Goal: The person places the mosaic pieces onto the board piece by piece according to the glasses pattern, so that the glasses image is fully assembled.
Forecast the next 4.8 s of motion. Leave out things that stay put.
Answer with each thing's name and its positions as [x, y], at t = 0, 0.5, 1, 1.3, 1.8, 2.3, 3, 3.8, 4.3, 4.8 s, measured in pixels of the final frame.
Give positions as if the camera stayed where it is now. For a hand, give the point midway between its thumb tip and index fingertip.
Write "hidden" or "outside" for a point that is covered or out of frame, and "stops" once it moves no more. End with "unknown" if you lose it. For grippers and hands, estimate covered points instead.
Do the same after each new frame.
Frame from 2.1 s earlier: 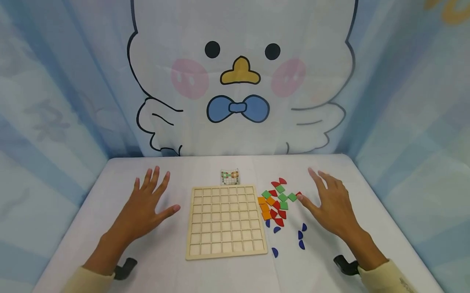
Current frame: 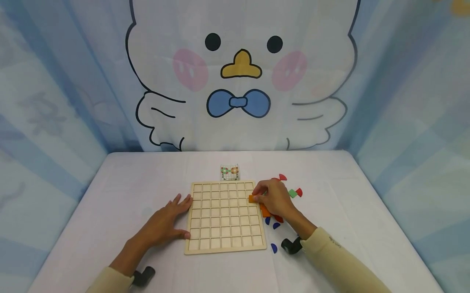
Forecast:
red quarter-circle tile: [275, 179] [275, 179] [275, 179] [274, 179] [274, 180] [274, 180] [250, 192] stops
right hand: [254, 195] [253, 197] [258, 190] [269, 181] [276, 178] [273, 179] [252, 189] [264, 184] [271, 194] [271, 197]

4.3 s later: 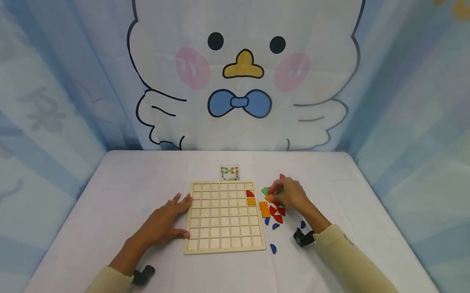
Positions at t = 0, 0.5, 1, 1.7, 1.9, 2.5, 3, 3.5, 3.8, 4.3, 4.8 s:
orange square tile: [269, 198] [269, 199] [266, 195] [242, 193] stops
red quarter-circle tile: [273, 189] [273, 189] [273, 189] [273, 189] [273, 189] [273, 189] [273, 189] [274, 190] [275, 193] [262, 194] [238, 195]
right hand: [270, 194] [270, 198] [268, 191] [244, 190] [244, 190] [257, 183] [270, 185] [273, 188] [273, 190] [262, 188] [240, 189]

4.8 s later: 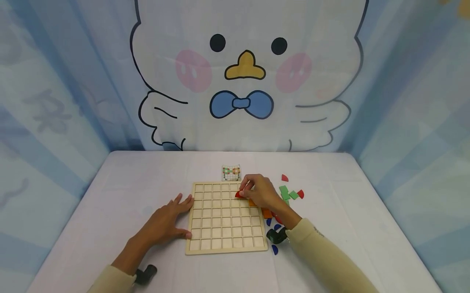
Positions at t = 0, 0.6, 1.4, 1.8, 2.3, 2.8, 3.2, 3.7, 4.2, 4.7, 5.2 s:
orange square tile: [265, 206] [265, 206] [265, 206] [265, 206] [265, 206] [265, 207] [259, 202] [238, 201] stops
right hand: [242, 190] [237, 191] [260, 191] [265, 202] [266, 204] [266, 205] [260, 199] [240, 197] [236, 198] [238, 198] [265, 185]

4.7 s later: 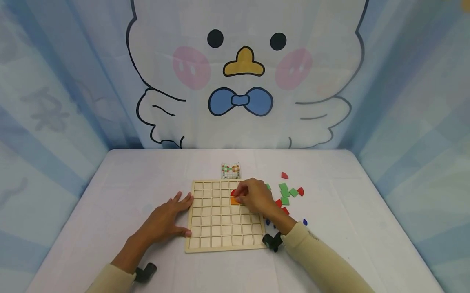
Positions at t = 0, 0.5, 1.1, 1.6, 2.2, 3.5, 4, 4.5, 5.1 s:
red quarter-circle tile: [284, 175] [284, 175] [284, 175] [284, 176] [270, 181] [235, 207] stops
right hand: [238, 196] [265, 183] [285, 173] [283, 174] [270, 180] [237, 205] [238, 207] [250, 197] [269, 200]

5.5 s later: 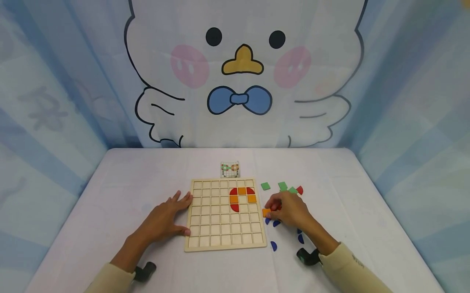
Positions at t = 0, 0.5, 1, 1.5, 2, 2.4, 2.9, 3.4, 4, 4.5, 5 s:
orange square tile: [267, 212] [265, 209] [247, 207] stops
red quarter-circle tile: [273, 208] [273, 208] [273, 208] [273, 208] [273, 208] [273, 208] [273, 208] [275, 209] [275, 210] [260, 206] [253, 207]
right hand: [268, 211] [267, 206] [249, 204] [244, 205] [257, 196] [272, 198] [272, 206] [275, 207] [272, 207] [260, 202] [254, 204]

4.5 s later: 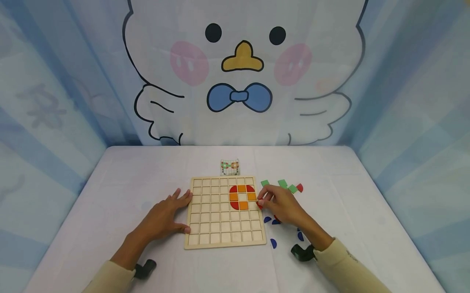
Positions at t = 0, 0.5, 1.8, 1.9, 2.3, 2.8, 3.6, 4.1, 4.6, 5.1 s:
blue semicircle tile: [267, 219] [267, 219] [267, 219] [267, 219] [267, 219] [266, 219] [264, 211] [255, 213] stops
right hand: [260, 200] [254, 202] [269, 187] [271, 187] [275, 193] [267, 214] [263, 212] [254, 209] stops

